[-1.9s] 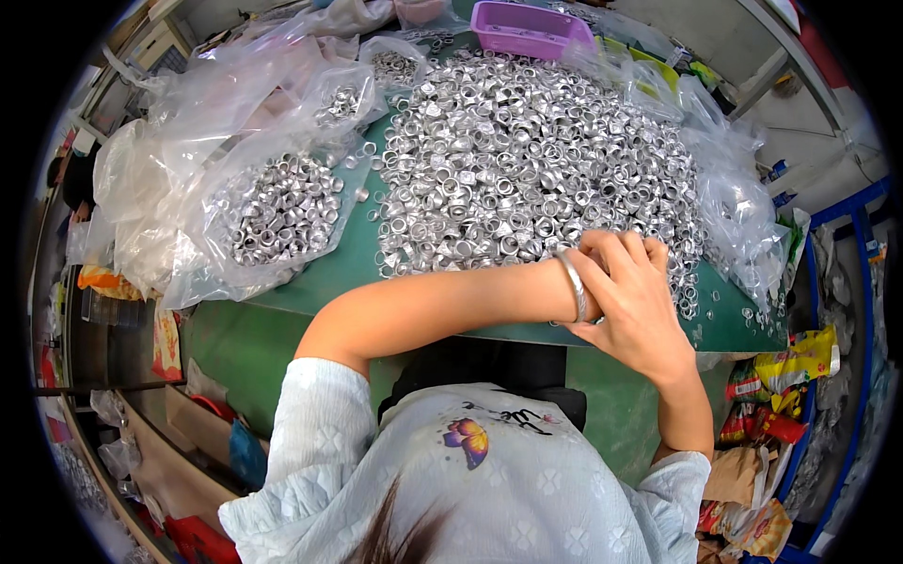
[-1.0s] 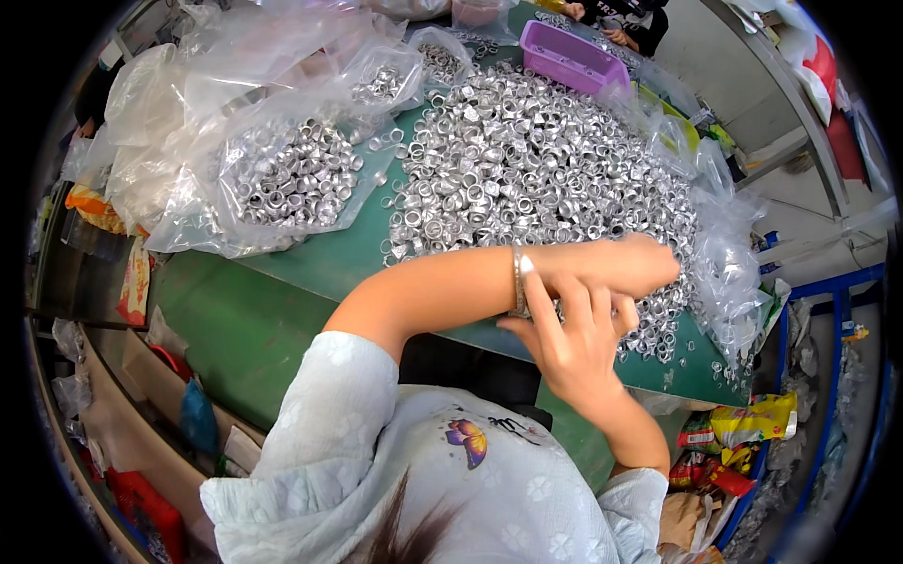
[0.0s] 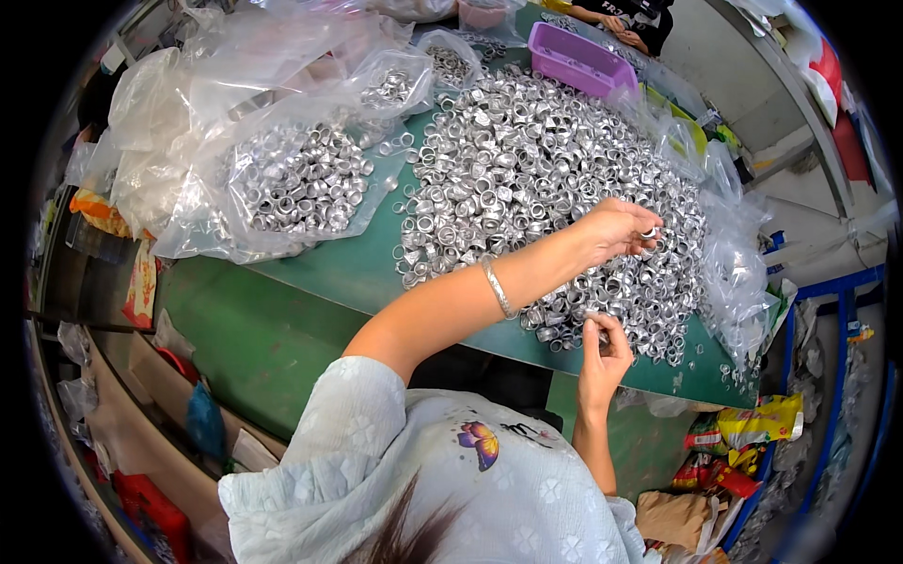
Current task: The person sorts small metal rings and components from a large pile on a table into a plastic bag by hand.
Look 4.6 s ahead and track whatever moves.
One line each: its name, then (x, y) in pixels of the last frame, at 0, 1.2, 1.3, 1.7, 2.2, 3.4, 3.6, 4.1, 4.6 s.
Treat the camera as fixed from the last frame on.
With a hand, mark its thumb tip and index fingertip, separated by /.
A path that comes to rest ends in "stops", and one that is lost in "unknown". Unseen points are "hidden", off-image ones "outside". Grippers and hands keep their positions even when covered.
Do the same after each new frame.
handful of silver rings: (649, 234) hidden hidden hidden hidden (568, 199) (571, 193) (580, 175) (588, 159)
handful of silver rings: hidden (611, 266) (630, 271) (633, 267) hidden (639, 242) (664, 248) (663, 224) (660, 203)
left hand: (654, 224)/(659, 226) (543, 272)/(556, 264) (545, 273)/(556, 266) (553, 273)/(566, 266) (550, 272)/(560, 267) (575, 202)/(573, 199) (570, 184)/(577, 180) (608, 179)/(616, 167) (592, 147)/(604, 150)
right hand: (587, 324)/(587, 317) (597, 255)/(607, 262) (613, 258)/(619, 265) (623, 265)/(627, 264) (600, 274)/(602, 266) (650, 233)/(644, 233) (672, 237)/(667, 226) (630, 195)/(632, 189) (652, 193)/(652, 188)

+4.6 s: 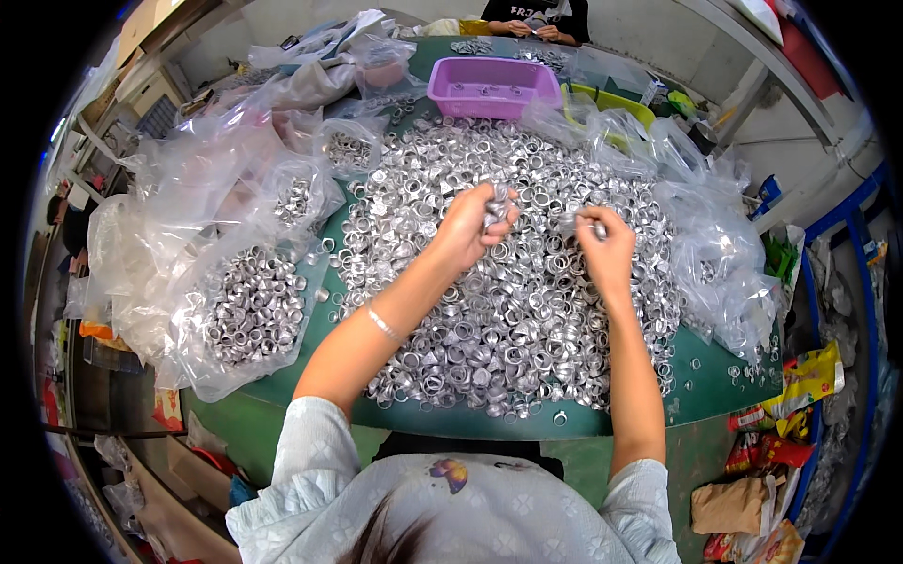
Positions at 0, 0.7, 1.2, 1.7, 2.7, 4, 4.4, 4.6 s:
handful of silver rings: (495, 210) (523, 193) (536, 200) (535, 199) (482, 244) (230, 299) hidden hidden
handful of silver rings: (594, 227) (647, 227) (644, 207) (650, 221) hidden hidden hidden hidden
left hand: (495, 196)/(513, 191) (529, 200)/(527, 188) (534, 212)/(536, 191) (541, 214)/(533, 186) (476, 207)/(493, 227) (211, 295)/(219, 273) (199, 276)/(190, 271) (267, 284)/(241, 268)
right hand: (581, 220)/(580, 214) (642, 199)/(636, 202) (627, 200)/(630, 196) (651, 203)/(641, 182) (606, 200)/(605, 186) (411, 359)/(409, 342) (466, 356)/(463, 347) (529, 352)/(528, 344)

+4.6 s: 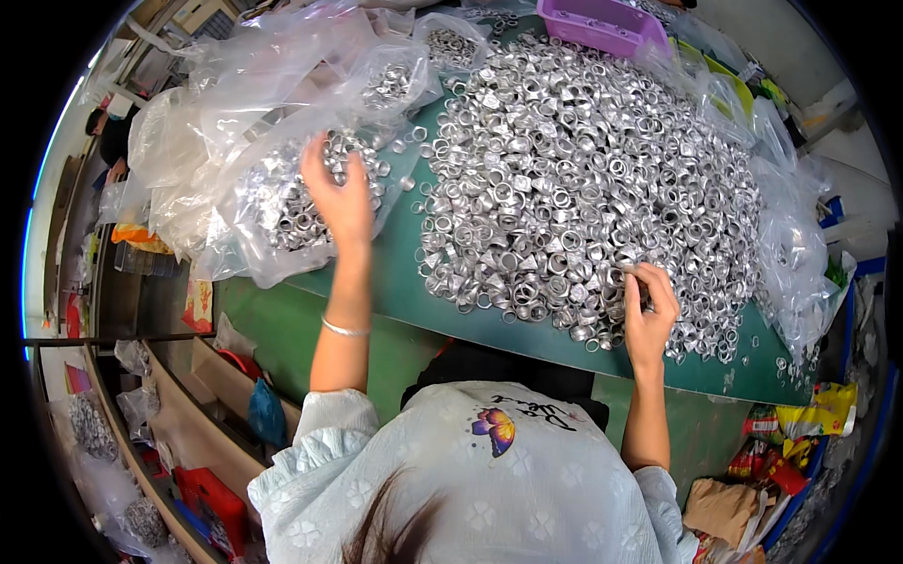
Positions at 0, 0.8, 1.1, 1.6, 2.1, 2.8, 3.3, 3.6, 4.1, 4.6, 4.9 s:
small bunch of silver rings: hidden hidden hidden (602, 302) (572, 286) (571, 266) (570, 252) (570, 244) (580, 283) (599, 300) (559, 302)
left hand: (351, 159)/(322, 139) (547, 275)/(557, 257) (553, 267)/(562, 249) (597, 322)/(609, 285) (575, 302)/(576, 276) (557, 244)/(563, 228) (561, 246)/(571, 236) (577, 241)/(579, 236) (583, 286)/(601, 263) (567, 305)/(609, 282) (570, 309)/(586, 295)
right hand: (629, 281)/(630, 272) (595, 278)/(606, 272) (609, 280)/(615, 279) (608, 300)/(601, 292) (659, 264)/(666, 252) (623, 235)/(631, 225) (615, 257)/(623, 257) (634, 266)/(636, 267) (617, 286)/(610, 285) (610, 293)/(603, 292) (597, 318)/(596, 319)

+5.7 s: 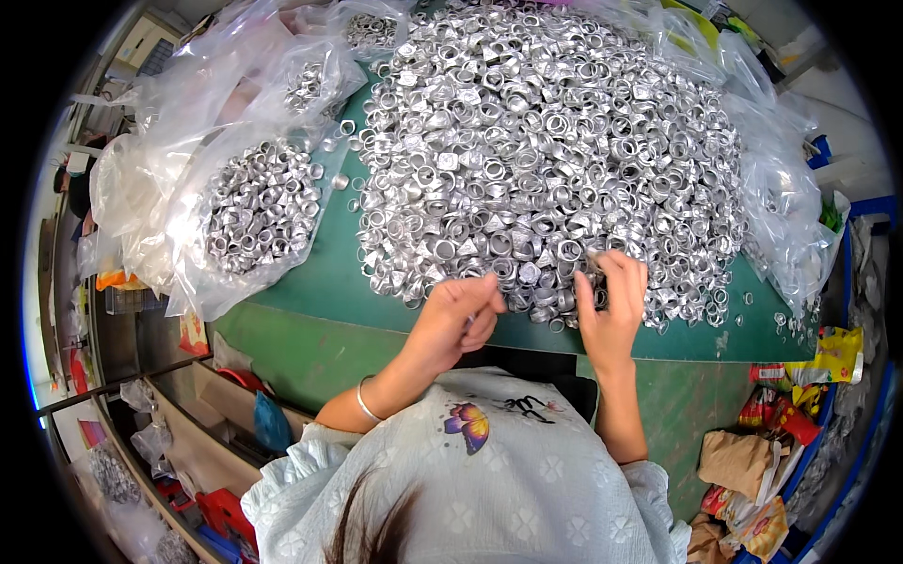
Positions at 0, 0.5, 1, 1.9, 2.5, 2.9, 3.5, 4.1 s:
silver ring: hidden hidden (551, 270) (520, 285) (547, 281) hidden hidden hidden
left hand: (484, 280)/(505, 300) (498, 288)/(501, 261) (487, 260)/(500, 253) (504, 283)/(514, 276) (470, 209)/(472, 198) (451, 194)/(472, 167) (505, 237)/(512, 227) (516, 163)/(525, 142)
right hand: (582, 275)/(593, 258) (582, 262)/(587, 252) (548, 283)/(554, 266) (512, 303)/(528, 280) (548, 298)/(557, 281) (682, 288)/(687, 280) (630, 293)/(639, 283) (662, 283)/(667, 264)

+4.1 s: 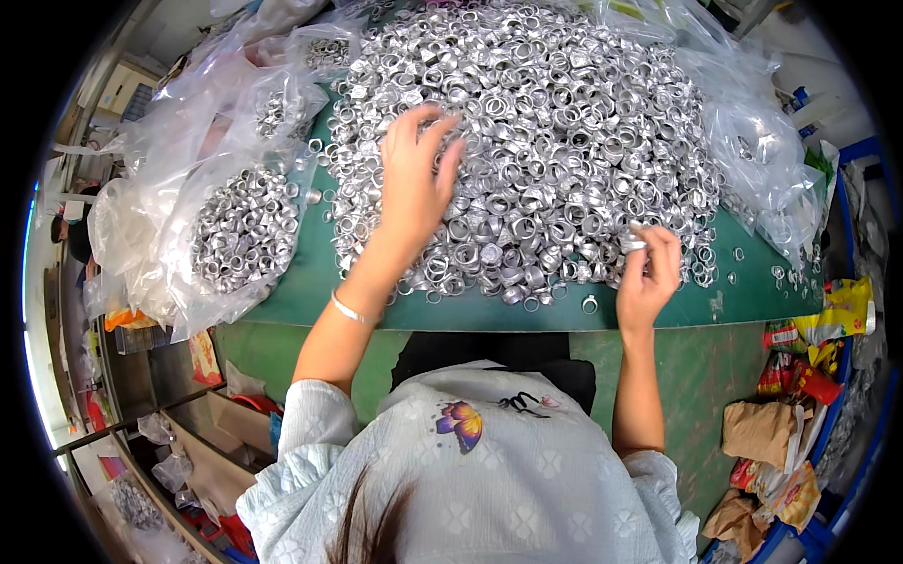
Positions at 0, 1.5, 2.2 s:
small bunch of silver rings: (632, 244) (686, 285) (682, 286)
silver ring: hidden (547, 258) (571, 268)
left hand: (461, 151)/(465, 130) (537, 273)/(548, 246) (579, 283)/(590, 254)
right hand: (636, 247)/(636, 228) (675, 275)/(686, 273) (679, 280)/(681, 274)

